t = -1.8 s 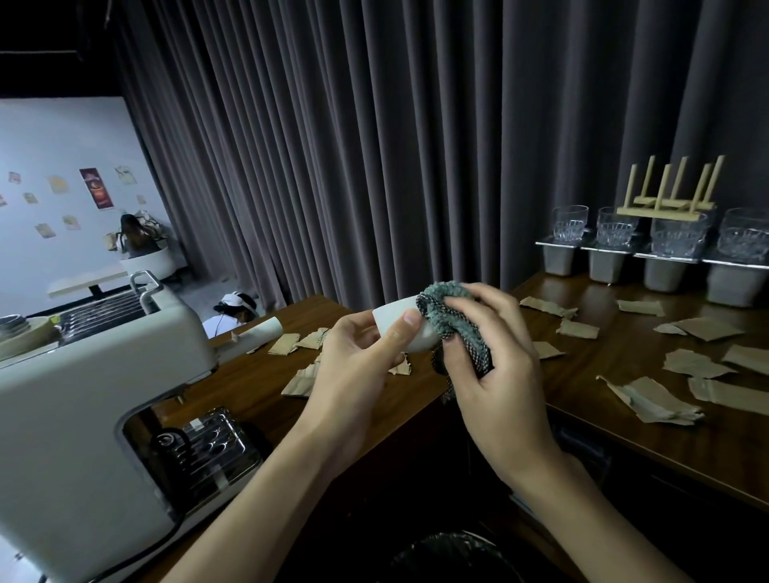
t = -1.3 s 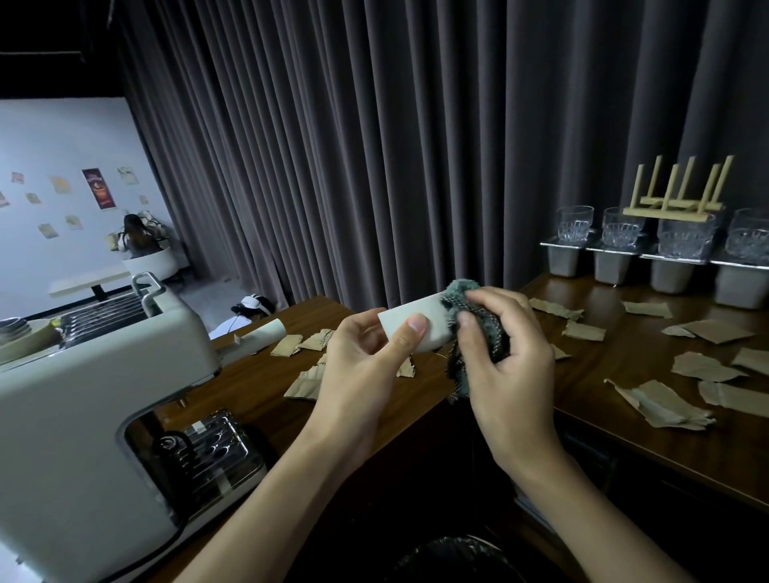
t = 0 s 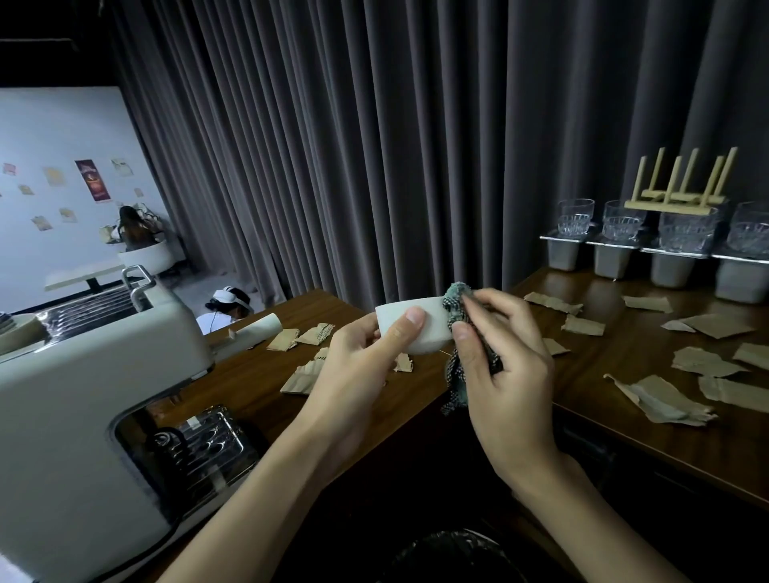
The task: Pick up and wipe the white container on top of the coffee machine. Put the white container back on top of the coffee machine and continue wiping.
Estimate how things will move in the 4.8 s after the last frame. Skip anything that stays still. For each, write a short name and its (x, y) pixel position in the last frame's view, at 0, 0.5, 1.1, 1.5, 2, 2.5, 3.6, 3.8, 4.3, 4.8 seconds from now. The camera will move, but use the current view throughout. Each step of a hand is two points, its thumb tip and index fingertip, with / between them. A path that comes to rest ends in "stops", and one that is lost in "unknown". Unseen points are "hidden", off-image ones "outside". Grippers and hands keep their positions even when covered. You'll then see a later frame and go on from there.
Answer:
round white container: (415, 326) (428, 328) (423, 355) (416, 357) (409, 348) (401, 343) (122, 352) outside outside outside
green-grey cleaning cloth: (466, 334) (473, 332) (449, 329) (453, 338) (455, 338) (447, 335) (237, 356) (135, 349) (88, 296) (105, 300)
left hand: (421, 313)/(431, 321) (427, 328)/(416, 315) (435, 392)/(425, 313) (434, 404)/(405, 328) (436, 388)/(404, 304) (431, 383)/(399, 302) (177, 375)/(119, 315) (7, 348)/outside (5, 298)/outside (21, 312)/outside
right hand: (465, 324)/(465, 289) (476, 313)/(471, 285) (447, 331)/(433, 303) (448, 331)/(432, 312) (447, 332)/(433, 307) (437, 319)/(419, 300) (216, 337)/(197, 327) (104, 333)/(87, 319) (72, 289)/(60, 282) (82, 284)/(83, 280)

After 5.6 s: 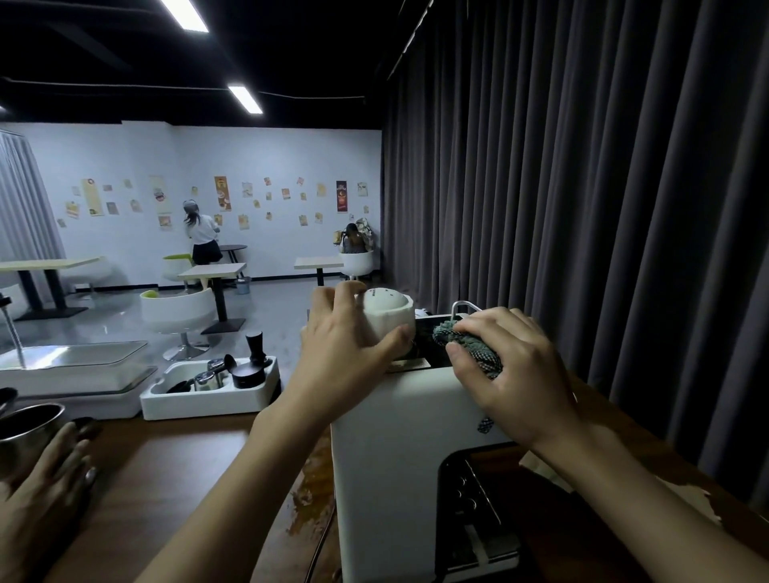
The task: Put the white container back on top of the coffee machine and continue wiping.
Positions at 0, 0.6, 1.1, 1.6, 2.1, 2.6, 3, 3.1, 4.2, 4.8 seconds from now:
left hand: (408, 327)/(369, 287) (411, 325)/(367, 287) (397, 324)/(363, 281) (385, 315)/(363, 284) (392, 318)/(357, 276) (374, 318)/(362, 282) (395, 322)/(366, 288) (378, 322)/(366, 287) (398, 329)/(367, 284) (396, 323)/(364, 277)

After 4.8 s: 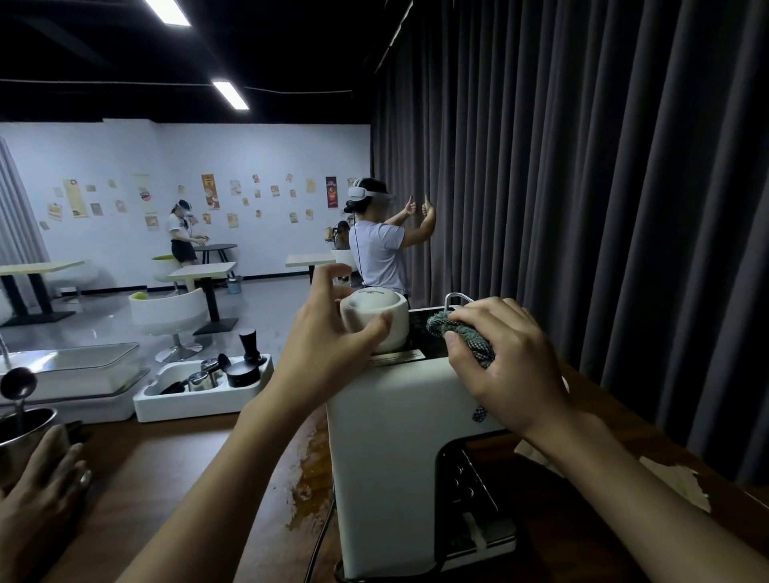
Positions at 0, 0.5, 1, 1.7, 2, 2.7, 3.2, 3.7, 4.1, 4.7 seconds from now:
green-grey cleaning cloth: (465, 338) (465, 339) (466, 339) (454, 327) (462, 337) (452, 334) (443, 328) (429, 320) (435, 328) (434, 333)
left hand: (390, 316)/(357, 272) (395, 322)/(361, 270) (395, 321)/(356, 276) (406, 347)/(381, 287) (417, 355)/(384, 287) (412, 357)/(384, 288) stops
right hand: (451, 329)/(450, 316) (452, 330)/(451, 317) (451, 330)/(449, 320) (446, 324)/(426, 295) (477, 347)/(434, 312) (472, 337)/(432, 327) (440, 334)/(419, 317) (424, 317)/(404, 304) (437, 329)/(414, 312) (412, 318)/(398, 313)

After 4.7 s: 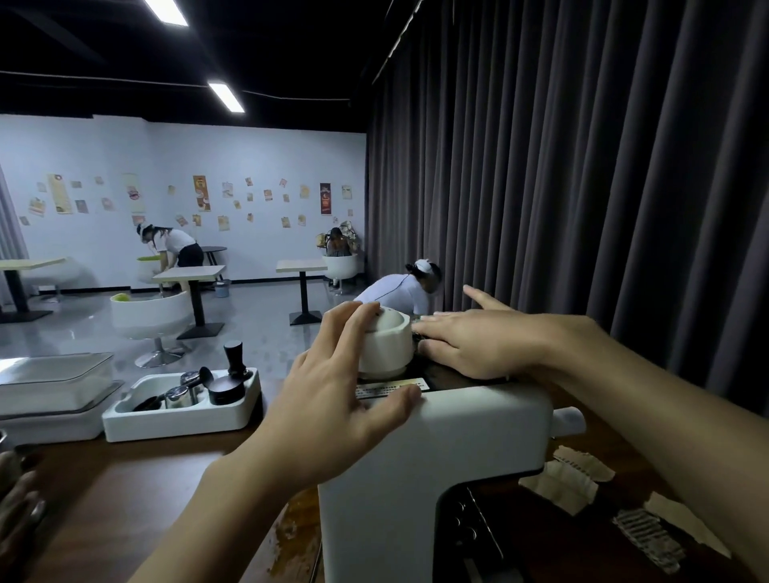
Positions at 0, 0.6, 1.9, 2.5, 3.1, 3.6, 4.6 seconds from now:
round white container: (382, 343) (382, 343) (382, 343) (387, 340) (423, 348) (432, 352) (465, 360)
green-grey cleaning cloth: (443, 360) (442, 369) (435, 334) (459, 354) (479, 393) (504, 387) (548, 404)
white espresso machine: (417, 474) (417, 474) (417, 474) (421, 470) (433, 468) (437, 473) (461, 493)
left hand: (418, 396)/(389, 306) (419, 391)/(387, 305) (418, 390)/(386, 299) (362, 445)/(392, 309) (455, 475)/(435, 312) (467, 485)/(446, 314) (559, 500)/(482, 325)
right hand: (418, 341)/(401, 333) (447, 386)/(421, 350) (427, 359)/(423, 338) (477, 375)/(448, 342) (473, 403)/(459, 378) (491, 383)/(474, 368) (553, 414)/(517, 370)

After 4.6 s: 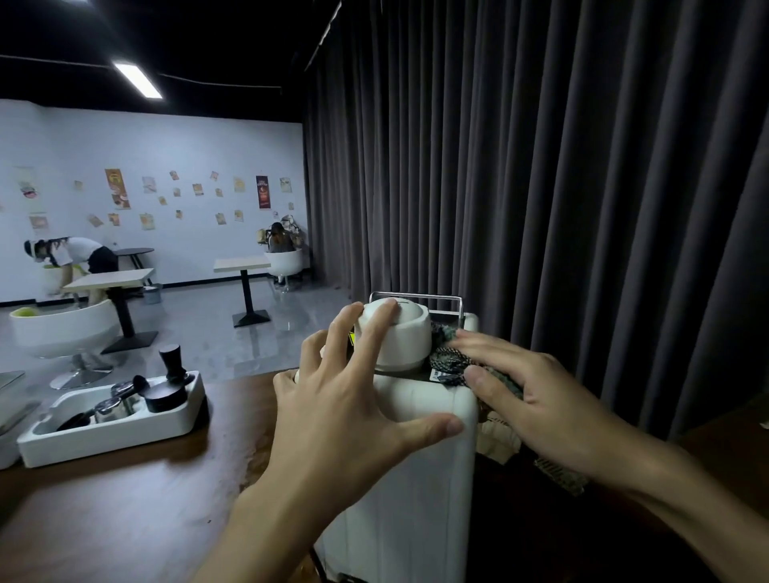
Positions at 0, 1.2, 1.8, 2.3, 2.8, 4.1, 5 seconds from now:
round white container: (393, 334) (424, 341) stops
green-grey cleaning cloth: (463, 364) (373, 397) (351, 329) (358, 349) (357, 341) (406, 307) (391, 433)
white espresso machine: (399, 452) (410, 456) (410, 456) (410, 456) (410, 456) (410, 456) (416, 467)
left hand: (468, 436)/(404, 301) (381, 397)/(374, 364) (354, 332)/(372, 312) (352, 351)/(341, 366) (345, 341)/(329, 362) (375, 319)/(386, 305) (388, 457)/(386, 451)
right hand: (464, 370)/(440, 339) (383, 438)/(383, 379) (423, 402)/(447, 293) (423, 411)/(444, 298) (426, 415)/(443, 303) (455, 440)/(449, 315) (503, 353)/(449, 326)

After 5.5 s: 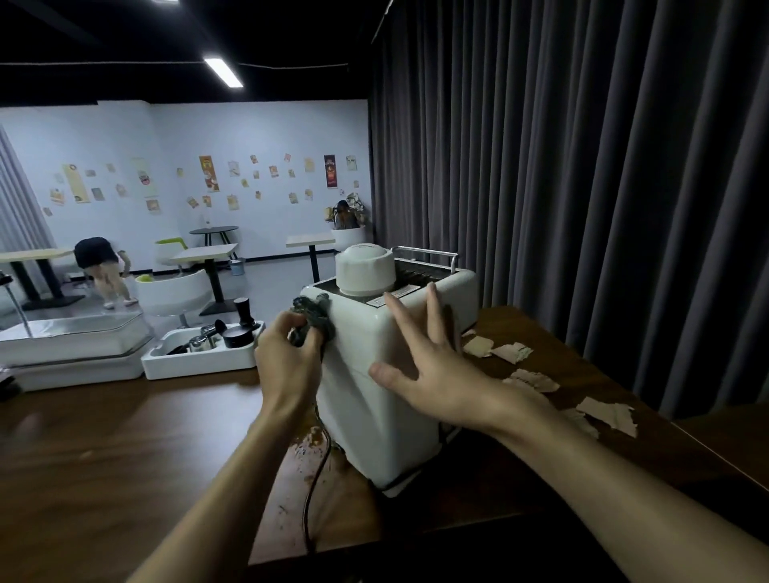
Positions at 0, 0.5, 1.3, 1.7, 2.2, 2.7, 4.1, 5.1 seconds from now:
green-grey cleaning cloth: (311, 320) (352, 299) (310, 308) (301, 306) (299, 299) (283, 301) (300, 367) (312, 372)
white espresso machine: (390, 373) (384, 376) (380, 375) (381, 377) (379, 376) (358, 384) stops
left hand: (318, 326)/(317, 324) (350, 304)/(341, 311) (310, 326)/(302, 314) (299, 317)/(293, 314) (297, 304)/(289, 309) (283, 298)/(277, 302) (283, 270)/(335, 288) (286, 275)/(334, 286)
right hand: (367, 367)/(378, 296) (416, 301)/(446, 247) (428, 324)/(431, 259) (434, 280)/(428, 254) (370, 288)/(380, 293) (333, 294)/(363, 298) (306, 354)/(310, 356) (310, 367)/(318, 361)

